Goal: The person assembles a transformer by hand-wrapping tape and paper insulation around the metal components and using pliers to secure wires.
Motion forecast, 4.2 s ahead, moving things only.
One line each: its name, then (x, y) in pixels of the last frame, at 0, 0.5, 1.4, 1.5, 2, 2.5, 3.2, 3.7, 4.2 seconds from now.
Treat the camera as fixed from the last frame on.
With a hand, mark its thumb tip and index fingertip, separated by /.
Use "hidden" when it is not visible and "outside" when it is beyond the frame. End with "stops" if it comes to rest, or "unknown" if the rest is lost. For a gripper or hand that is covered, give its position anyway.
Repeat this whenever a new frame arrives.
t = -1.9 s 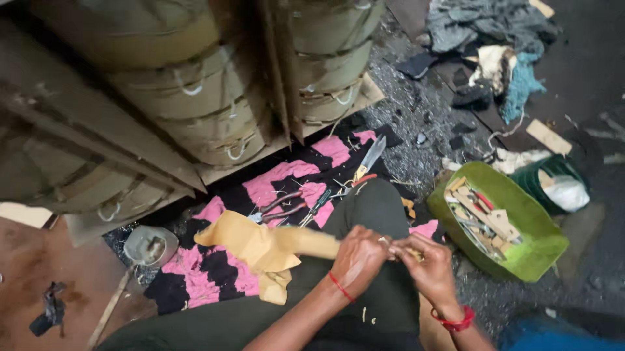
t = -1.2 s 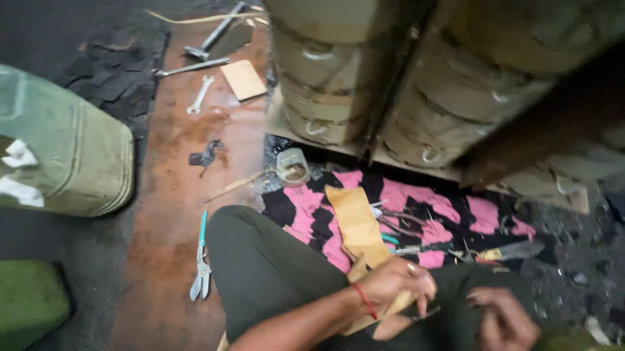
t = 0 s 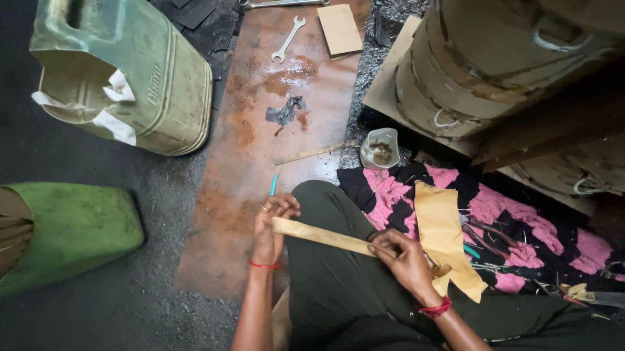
narrow folded tan paper strip: (327, 238) (341, 240) (340, 249) (329, 256) (304, 283) (349, 245) (499, 269) outside outside
left hand: (284, 220)/(287, 209) (288, 233)/(294, 233) (287, 289)/(291, 285) (276, 288)/(282, 285) (219, 241)/(217, 231) (348, 214)/(345, 206) (540, 229)/(547, 214) outside outside
right hand: (372, 250)/(374, 245) (393, 254)/(378, 245) (300, 246)/(296, 207) (319, 229)/(319, 192) (373, 176)/(380, 155) (393, 188)/(403, 161) (584, 261)/(597, 237) outside outside

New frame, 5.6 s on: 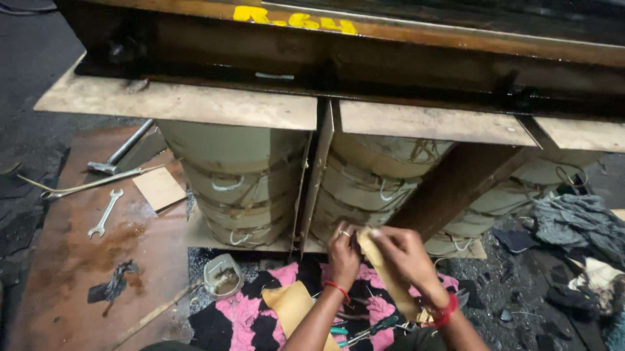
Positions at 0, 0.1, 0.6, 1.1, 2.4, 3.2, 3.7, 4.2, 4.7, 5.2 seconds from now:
narrow folded tan paper strip: (391, 276) (381, 275) (367, 269) (395, 244) (342, 232) (389, 242) (383, 251) (365, 245) (396, 250) (387, 241)
left hand: (355, 236)/(357, 229) (355, 237)/(355, 228) (363, 234)/(363, 227) (366, 237)/(372, 226) (368, 235)/(367, 226) (374, 231)/(378, 224) (365, 235)/(366, 226) (376, 233)/(370, 223) (378, 232)/(380, 228) (372, 231)/(373, 226)
right hand: (376, 233)/(372, 234) (381, 232)/(381, 228) (380, 231)/(382, 221) (395, 261)/(402, 246) (381, 227)/(381, 220) (394, 247)/(397, 246) (393, 225)/(396, 216) (396, 226)/(394, 215) (409, 262)/(416, 260) (396, 218)/(389, 227)

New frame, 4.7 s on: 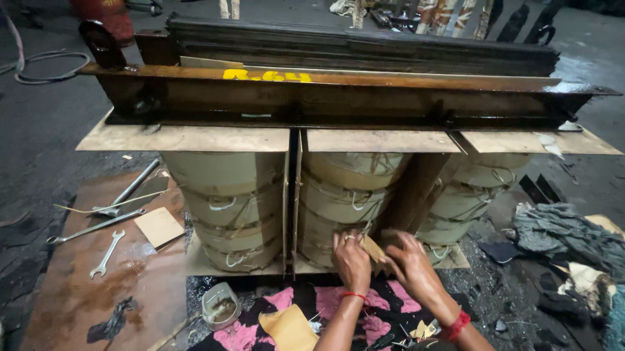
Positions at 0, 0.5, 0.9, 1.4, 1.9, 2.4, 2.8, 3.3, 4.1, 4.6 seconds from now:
narrow folded tan paper strip: (373, 250) (365, 243) (354, 224) (371, 238) (363, 247) (350, 216) (351, 226) (377, 243) (357, 221) (371, 229)
left hand: (357, 237)/(358, 233) (353, 236)/(353, 232) (355, 233)/(349, 230) (361, 235)/(362, 230) (359, 240)/(357, 232) (356, 230)/(350, 229) (360, 232)/(358, 228) (362, 233)/(361, 225) (358, 233)/(352, 228) (369, 228)/(369, 225)
right hand: (383, 257)/(390, 256) (369, 221)/(366, 231) (363, 227)/(368, 225) (378, 243)/(382, 234) (365, 232)/(361, 238) (364, 225)/(369, 220) (374, 232)/(374, 217) (381, 240)/(386, 241) (364, 220)/(372, 220) (377, 227)/(378, 217)

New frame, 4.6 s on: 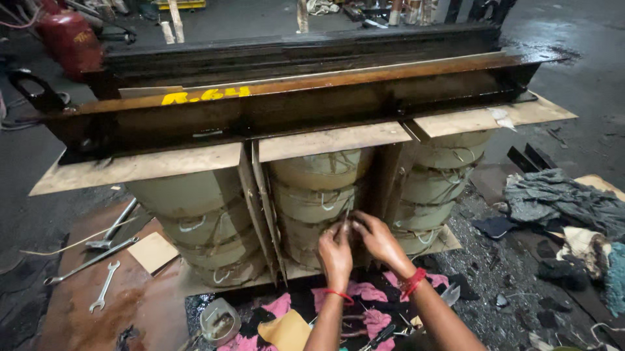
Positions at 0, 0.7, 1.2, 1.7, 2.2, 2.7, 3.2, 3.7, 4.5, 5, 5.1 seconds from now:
narrow folded tan paper strip: (348, 226) (338, 232) (345, 228) (353, 224) hidden hidden hidden (357, 235) (346, 227) stops
left hand: (344, 226)/(345, 222) (337, 235)/(337, 232) (339, 227)/(338, 223) (343, 223)/(343, 221) (338, 229)/(333, 228) (336, 230)/(333, 226) (347, 223)/(347, 225) (348, 230)/(351, 226) stops
right hand: (354, 224)/(354, 213) (337, 218)/(340, 226) (343, 217)/(353, 211) (357, 224)/(361, 221) (340, 218)/(345, 219) (340, 219)/(349, 218) (301, 304)/(302, 285) outside/(220, 337) (357, 251)/(342, 232) (368, 245)/(346, 233) (371, 248)/(355, 239)

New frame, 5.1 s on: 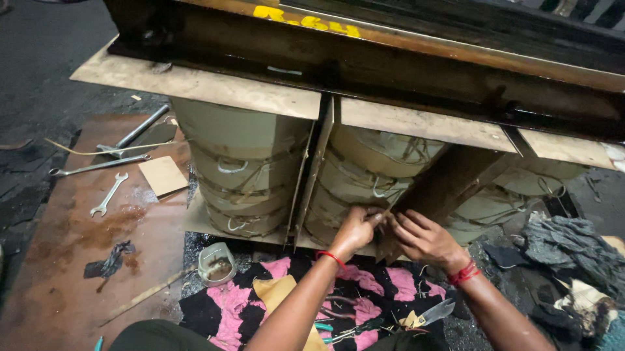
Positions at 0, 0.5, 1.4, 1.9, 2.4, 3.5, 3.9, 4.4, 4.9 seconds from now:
crumpled tan paper sheet: (285, 306) (285, 306) (285, 306) (285, 306) (285, 306) (298, 314) (313, 325) (332, 324) (332, 328)
left hand: (382, 215)/(386, 213) (374, 227)/(372, 214) (369, 223)/(366, 214) (377, 228)/(378, 211) (385, 226)/(384, 222) outside/(296, 328) (284, 335)/(289, 326) outside/(330, 344) outside
right hand: (405, 244)/(392, 231) (393, 240)/(376, 226) (395, 221)/(384, 205) (395, 238)/(390, 215) (409, 240)/(393, 218) outside/(315, 333) outside/(344, 347) outside outside

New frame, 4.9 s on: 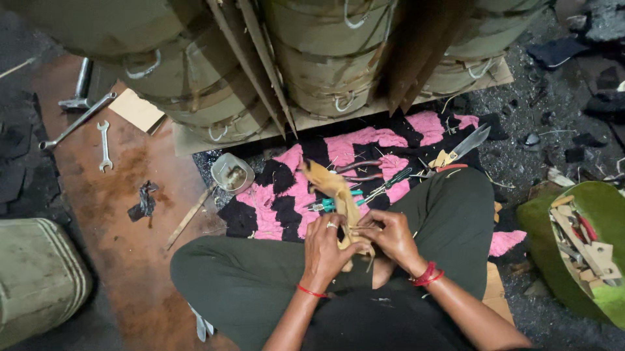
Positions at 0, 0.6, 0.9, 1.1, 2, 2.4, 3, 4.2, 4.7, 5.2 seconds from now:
crumpled tan paper sheet: (342, 203) (337, 217) (305, 202) (319, 204) (289, 205) stops
wide tan paper piece: hidden (394, 212) (415, 202) (428, 207) (449, 214) (453, 217) (459, 212) (459, 225) (456, 224) (465, 226)
left hand: (360, 241)/(344, 223) (300, 226)/(303, 217) (274, 211)/(267, 190) (292, 196)/(293, 168) (376, 192)/(376, 170) (417, 205)/(420, 176) (412, 189)/(414, 160) (397, 189)/(407, 195) (418, 204)/(416, 193) (413, 199)/(419, 201)
right hand: (360, 229)/(361, 224) (422, 202)/(417, 194) (476, 199)/(474, 196) (489, 211)/(483, 207) (497, 233)/(495, 228) (488, 244)/(493, 228) (495, 239)/(491, 231) (512, 249)/(500, 243) (499, 248)/(502, 248) (518, 253)/(512, 248)

